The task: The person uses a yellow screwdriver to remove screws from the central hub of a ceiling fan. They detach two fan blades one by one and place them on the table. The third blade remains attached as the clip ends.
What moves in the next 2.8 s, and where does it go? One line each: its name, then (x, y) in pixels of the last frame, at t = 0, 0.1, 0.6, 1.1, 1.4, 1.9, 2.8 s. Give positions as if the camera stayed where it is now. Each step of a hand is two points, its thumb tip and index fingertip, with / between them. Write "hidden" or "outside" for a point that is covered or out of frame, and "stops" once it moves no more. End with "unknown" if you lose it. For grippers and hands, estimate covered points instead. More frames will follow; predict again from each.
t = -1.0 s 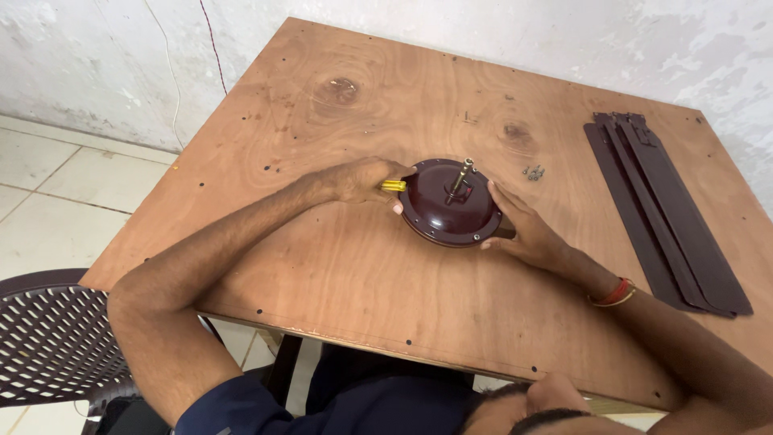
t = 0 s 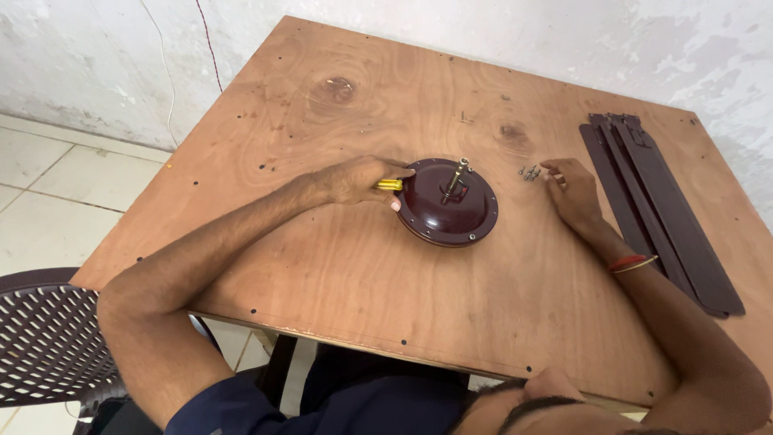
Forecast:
right hand: (548, 176)/(543, 163) (545, 175)/(543, 165) (545, 174)/(542, 165) (543, 175)/(541, 168) (543, 173)/(541, 165) (546, 172)/(543, 164) (567, 163)/(570, 148)

